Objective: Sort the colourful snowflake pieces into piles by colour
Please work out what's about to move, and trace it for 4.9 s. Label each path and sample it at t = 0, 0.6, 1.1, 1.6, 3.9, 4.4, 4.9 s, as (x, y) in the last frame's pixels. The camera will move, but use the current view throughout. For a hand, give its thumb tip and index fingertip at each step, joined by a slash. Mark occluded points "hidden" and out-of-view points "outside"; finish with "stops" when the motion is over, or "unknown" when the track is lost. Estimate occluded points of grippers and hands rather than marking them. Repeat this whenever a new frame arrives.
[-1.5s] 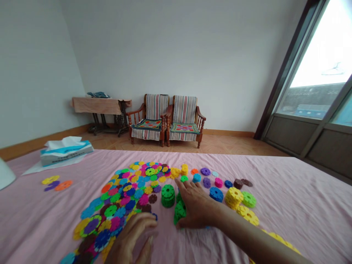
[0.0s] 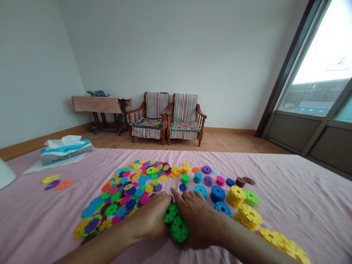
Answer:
bunch of green snowflake pieces: (176, 223) (174, 252) (176, 251) (178, 253) (176, 249) (175, 244) (175, 244)
left hand: (174, 228)/(177, 215) outside/(180, 222) outside/(174, 213) outside/(179, 216) (171, 255)/(171, 216) (155, 224)/(156, 205) (155, 224)/(156, 207)
right hand: (184, 252)/(173, 191) outside/(170, 210) outside/(182, 224) outside/(177, 229) unknown

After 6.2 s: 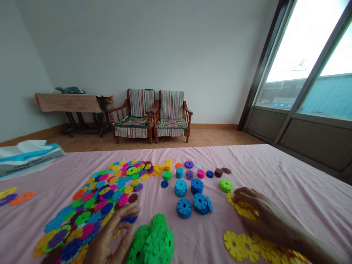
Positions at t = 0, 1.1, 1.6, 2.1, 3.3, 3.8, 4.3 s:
bunch of yellow snowflake pieces: (242, 205) (254, 206) (252, 197) (258, 199) (248, 199) stops
large lime green snowflake piece: (131, 171) (131, 171) (131, 171) (131, 171) (134, 172) (135, 178) (161, 204)
right hand: (245, 214)/(232, 204) (231, 252)/(226, 240) (255, 218)/(241, 202) (265, 239)/(248, 218) unknown

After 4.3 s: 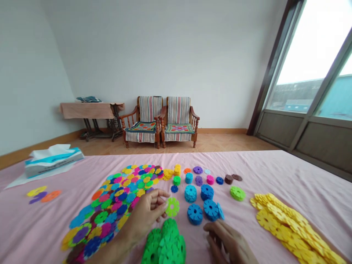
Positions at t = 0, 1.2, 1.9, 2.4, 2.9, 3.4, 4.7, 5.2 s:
large lime green snowflake piece: (172, 207) (237, 191) stops
left hand: (171, 204)/(169, 200) (138, 177)/(139, 176) (149, 192)/(151, 191) (151, 180)/(156, 175) (141, 206)/(148, 201) (142, 201)/(141, 209) (138, 219)/(147, 201) (138, 195)/(145, 190)

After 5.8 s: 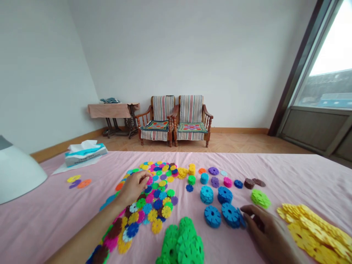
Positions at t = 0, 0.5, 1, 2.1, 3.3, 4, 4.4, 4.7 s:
single blue snowflake piece: (242, 219) (241, 218) (241, 218) (243, 219) (245, 206) (230, 208) stops
left hand: (149, 178)/(153, 180) (150, 200)/(154, 198) (146, 199)/(147, 196) (168, 196)/(168, 194) (167, 202)/(169, 203) stops
right hand: (242, 214)/(241, 216) (241, 213)/(241, 216) (240, 213)/(239, 214) (242, 222)/(234, 208) (240, 199)/(239, 197) (233, 200)/(230, 198) stops

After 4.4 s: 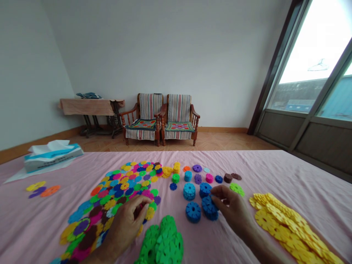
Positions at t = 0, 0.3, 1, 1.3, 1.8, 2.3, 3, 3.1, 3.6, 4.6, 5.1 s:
stack of blue snowflake pieces: (210, 209) (210, 209) (210, 209) (210, 209) (209, 210) (212, 209) (209, 210) (210, 211) (209, 210) (212, 214) (235, 161)
right hand: (214, 196)/(211, 195) (214, 196)/(211, 193) (232, 180)/(230, 179) (216, 209)/(211, 195) (212, 217)/(200, 203) (225, 211)/(214, 191) (220, 220)/(204, 201) (221, 221)/(205, 202) (216, 225)/(205, 199) (219, 229)/(207, 207) (230, 165)/(231, 163)

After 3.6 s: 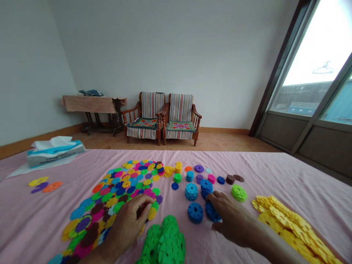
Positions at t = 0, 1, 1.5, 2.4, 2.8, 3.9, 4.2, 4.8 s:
stack of blue snowflake pieces: (212, 211) (215, 216) (239, 162) (237, 162) (237, 165) stops
right hand: (218, 227)/(207, 200) (221, 230)/(208, 208) (232, 166)/(233, 165) (233, 164)/(233, 161) (237, 160)/(237, 157) (203, 196)/(199, 180) (205, 201)/(199, 181) (208, 202)/(202, 190)

